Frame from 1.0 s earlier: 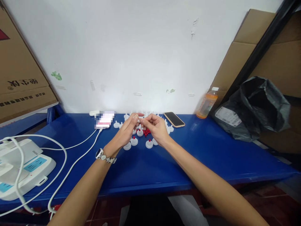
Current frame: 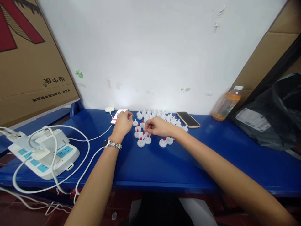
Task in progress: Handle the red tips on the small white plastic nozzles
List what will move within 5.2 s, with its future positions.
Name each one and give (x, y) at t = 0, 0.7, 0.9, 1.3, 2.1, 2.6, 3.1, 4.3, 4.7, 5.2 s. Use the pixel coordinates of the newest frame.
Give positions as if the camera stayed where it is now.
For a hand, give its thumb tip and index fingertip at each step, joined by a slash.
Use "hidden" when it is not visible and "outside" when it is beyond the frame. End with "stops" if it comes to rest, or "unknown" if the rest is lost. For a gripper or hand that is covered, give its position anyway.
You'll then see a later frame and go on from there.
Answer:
small white plastic nozzle: (135, 123) (149, 121) (154, 121) (154, 119) (152, 121) (155, 127) hidden hidden hidden hidden
small white plastic nozzle: (133, 121) (133, 121) (133, 121) (133, 121) (133, 121) (131, 121) (130, 121) (146, 118) (151, 121) (152, 121)
small red tip: hidden hidden (162, 128) (159, 118) (155, 121) hidden hidden hidden hidden hidden
left hand: (132, 116)/(134, 116) (151, 117)/(151, 118) (156, 119)/(156, 121) (154, 115)/(155, 122) (152, 112)/(153, 121) (145, 110)/(147, 116) (132, 119)/(130, 116) (146, 112)/(149, 119) (152, 114)/(154, 122) (150, 110)/(154, 117)
right hand: (148, 132)/(146, 133) (160, 132)/(161, 132) (160, 133)/(160, 133) (160, 117)/(161, 119) (155, 121)/(158, 125) (158, 126)/(160, 126) (155, 129)/(154, 129) (152, 123)/(152, 123) (155, 122)/(156, 124) (154, 122)/(156, 124)

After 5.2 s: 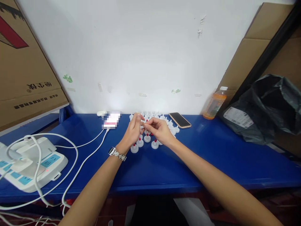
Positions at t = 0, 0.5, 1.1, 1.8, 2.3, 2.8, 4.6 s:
small white plastic nozzle: (142, 124) (136, 132) hidden hidden hidden hidden hidden
small white plastic nozzle: (132, 118) (132, 118) (131, 118) (132, 119) (138, 121) (139, 120) (141, 118)
left hand: (139, 114)/(144, 120) (138, 128)/(139, 129) (125, 124)/(127, 124) (135, 123)/(133, 117) (139, 121)/(140, 122) (138, 118)/(139, 121) (137, 113)/(141, 118)
right hand: (143, 125)/(146, 127) (146, 118)/(148, 119) (133, 121)/(132, 122) (135, 116)/(135, 118) (143, 129)/(145, 127) (141, 121)/(144, 122) (144, 115)/(149, 120)

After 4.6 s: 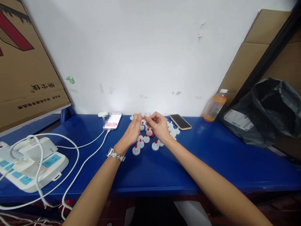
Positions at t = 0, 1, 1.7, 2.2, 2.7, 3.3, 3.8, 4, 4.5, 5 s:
small white plastic nozzle: (136, 151) (136, 151) (136, 151) (136, 151) (136, 151) (136, 143) hidden hidden hidden hidden
small white plastic nozzle: (155, 146) (155, 146) (155, 146) (155, 146) (155, 146) (148, 142) hidden hidden hidden hidden
left hand: (138, 115)/(142, 119) (132, 150)/(129, 143) (138, 140)/(137, 138) (138, 140)/(140, 135) (139, 141)/(141, 132) (143, 140)/(145, 129) (148, 137)/(148, 138) (148, 135)/(147, 134) (148, 131)/(147, 133) (150, 128)/(149, 120)
right hand: (146, 117)/(150, 121) (149, 131)/(147, 131) (151, 124)/(148, 125) (153, 133)/(153, 135) (152, 136)/(154, 138) (146, 135)/(148, 135) (162, 138)/(162, 138) (163, 137)/(163, 137) (153, 119)/(154, 119) (153, 119)/(152, 119)

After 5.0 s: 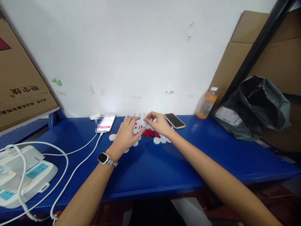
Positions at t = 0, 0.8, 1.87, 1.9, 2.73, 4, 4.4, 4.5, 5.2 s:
small white plastic nozzle: (143, 123) (142, 128) hidden hidden (141, 126) (141, 127) (141, 127) (140, 127) (138, 132)
left hand: (144, 129)/(142, 121) (143, 127)/(143, 132) (156, 153)/(151, 145) (156, 152)/(151, 145) (142, 126)/(145, 126) unknown
right hand: (146, 120)/(146, 120) (147, 134)/(148, 135) (153, 125)/(152, 125) (152, 125)/(152, 125) (145, 124)/(147, 125) (143, 125)/(149, 128) (143, 124)/(149, 129) (145, 122)/(148, 127) (149, 132)/(150, 133)

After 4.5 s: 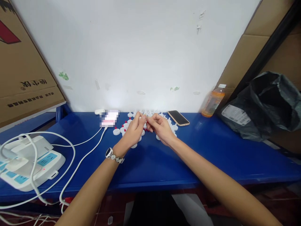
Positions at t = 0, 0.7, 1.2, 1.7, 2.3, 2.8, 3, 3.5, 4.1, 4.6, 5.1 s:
small white plastic nozzle: hidden hidden hidden hidden (154, 114) (147, 117) (147, 120) (144, 124) (144, 123) (145, 125) hidden
left hand: (145, 116)/(144, 123) (150, 128)/(148, 129) (158, 134)/(155, 138) (155, 125)/(154, 126) (155, 114)/(155, 114) (151, 115)/(149, 117) (148, 117)/(149, 122) (140, 114)/(143, 121) (140, 111)/(145, 119) (142, 115)/(142, 122) (139, 117)/(139, 122)
right hand: (149, 116)/(152, 122) (152, 127)/(153, 129) (158, 120)/(158, 120) (161, 117)/(160, 118) (161, 114)/(161, 117) (153, 117)/(154, 120) (153, 116)/(154, 120) (147, 122)/(151, 126) (146, 122)/(151, 126) (152, 131)/(152, 133) (145, 114)/(144, 112)

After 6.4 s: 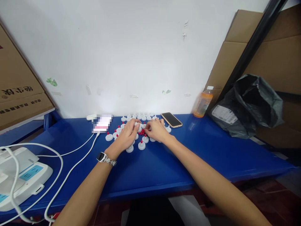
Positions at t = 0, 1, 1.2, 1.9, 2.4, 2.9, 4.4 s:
small white plastic nozzle: hidden hidden hidden (144, 116) (139, 119) (137, 122) (137, 124)
left hand: (139, 124)/(141, 124) (139, 121)/(143, 125) (136, 119)/(139, 117) (135, 122)/(137, 122) (140, 125)/(139, 118) (137, 122)/(140, 121) (134, 119)/(141, 122)
right hand: (147, 129)/(147, 131) (141, 123)/(146, 125) (143, 117)/(147, 120) (144, 115)/(145, 114) (142, 117)/(143, 118) (147, 133)/(148, 133) (142, 121)/(144, 124)

